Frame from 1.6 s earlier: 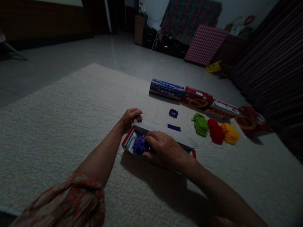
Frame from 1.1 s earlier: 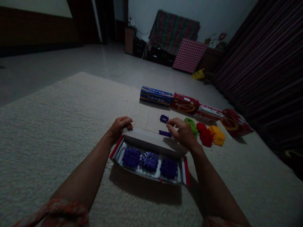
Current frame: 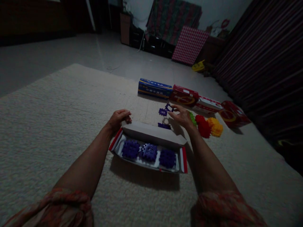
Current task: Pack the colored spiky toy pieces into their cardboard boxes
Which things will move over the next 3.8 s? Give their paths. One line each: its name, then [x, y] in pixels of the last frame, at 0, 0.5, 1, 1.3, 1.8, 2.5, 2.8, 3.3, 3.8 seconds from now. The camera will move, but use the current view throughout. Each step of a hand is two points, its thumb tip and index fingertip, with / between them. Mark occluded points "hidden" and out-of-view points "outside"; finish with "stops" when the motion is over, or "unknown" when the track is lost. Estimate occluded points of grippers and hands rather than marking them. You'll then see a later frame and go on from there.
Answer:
purple square spiky piece: [169, 108] [152, 151] [150, 151] stops
purple square spiky piece: [163, 112] [163, 112] [163, 112] [163, 112] [163, 111] [174, 151] [171, 155] [168, 156] [168, 156]
left hand: [131, 113]/[130, 115] [130, 113]/[129, 115] [131, 113]/[130, 116] [131, 113]/[130, 116] [131, 113]/[130, 116] [126, 115]/[126, 116] [126, 115]/[126, 116] [126, 114]/[125, 113] [126, 118]/[126, 113]
right hand: [169, 113]/[170, 108] [160, 161]/[157, 150] [160, 156]/[158, 148] [171, 120]/[169, 118] [164, 115]/[163, 109] [176, 161]/[174, 150] [174, 164]/[173, 151] [190, 141]/[187, 139] [195, 140]/[191, 134]

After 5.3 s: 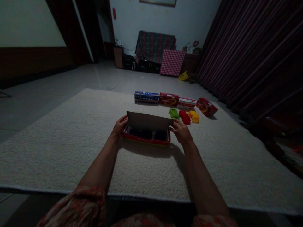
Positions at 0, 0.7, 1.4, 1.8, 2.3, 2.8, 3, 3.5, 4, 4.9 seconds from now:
left hand: [130, 120]/[129, 115] [128, 124]/[129, 120] [127, 123]/[129, 121] [126, 127]/[130, 121] [127, 129]/[130, 120] [126, 130]/[129, 120] [126, 132]/[129, 121] [126, 131]/[129, 121] stops
right hand: [172, 121]/[171, 121] [168, 127]/[168, 125] [166, 132]/[166, 130] [166, 130]/[166, 128] [166, 133]/[165, 129] [166, 134]/[165, 129] [166, 135]/[165, 130] [167, 136]/[164, 131] [167, 137]/[163, 128] [164, 141]/[163, 133]

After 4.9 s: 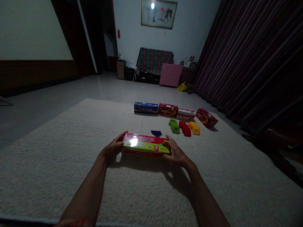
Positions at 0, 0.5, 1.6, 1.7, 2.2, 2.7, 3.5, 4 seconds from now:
red and lime-green cardboard box: [145, 145] [145, 145] [143, 127] [141, 123] [144, 117] [145, 117] [161, 118] [218, 138]
left hand: [125, 143]/[128, 132] [125, 148]/[125, 130] [128, 129]/[129, 119] [128, 126]/[127, 116] [134, 118]/[132, 111] [135, 117]/[133, 110] [141, 116]/[138, 109] [139, 120]/[137, 117]
right hand: [164, 156]/[162, 146] [165, 155]/[163, 146] [171, 129]/[171, 123] [171, 128]/[169, 125] [165, 133]/[163, 133] [164, 129]/[164, 122] [173, 126]/[174, 116] [228, 144]/[235, 137]

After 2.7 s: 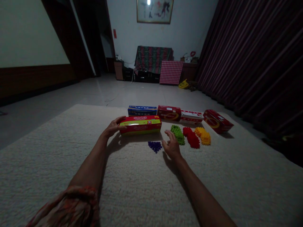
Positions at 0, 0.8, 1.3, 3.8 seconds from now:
red and lime-green cardboard box: [140, 125] [162, 127] [240, 150] [268, 161]
left hand: [127, 127]/[126, 117] [134, 126]/[131, 116] [133, 129]/[131, 125] unknown
right hand: [163, 141]/[164, 132] [176, 139]/[176, 124] [254, 162]/[264, 151] [213, 124]/[227, 122]

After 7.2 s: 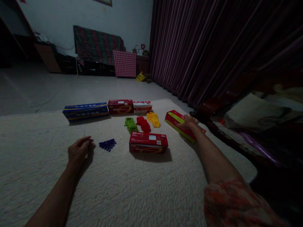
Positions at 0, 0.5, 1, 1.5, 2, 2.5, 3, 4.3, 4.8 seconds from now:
red and lime-green cardboard box: [184, 125] [184, 123] [144, 130] [96, 183] [93, 182] [92, 182] [92, 184] [73, 185] [67, 198]
right hand: [177, 125]/[184, 117] [178, 121]/[185, 113] [146, 132]/[142, 113] [102, 186]/[92, 164] [116, 175]/[111, 162] [114, 184]/[107, 165] [111, 178]/[101, 164] [107, 145]/[102, 137] [110, 153]/[111, 159]

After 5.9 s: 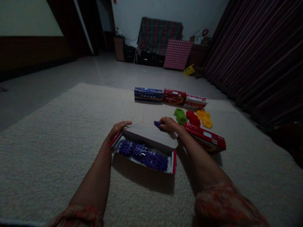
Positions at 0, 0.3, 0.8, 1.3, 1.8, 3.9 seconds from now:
purple triangular spiky piece: [159, 124] [160, 118] [142, 149] [128, 145] stops
purple triangular spiky piece: hidden [159, 126] [159, 126] [159, 126] [159, 126] [155, 157]
right hand: [161, 126]/[159, 124] [161, 122]/[160, 120] [144, 154]/[143, 149] [129, 150]/[130, 146] [165, 121]/[162, 119] [161, 163]/[159, 156]

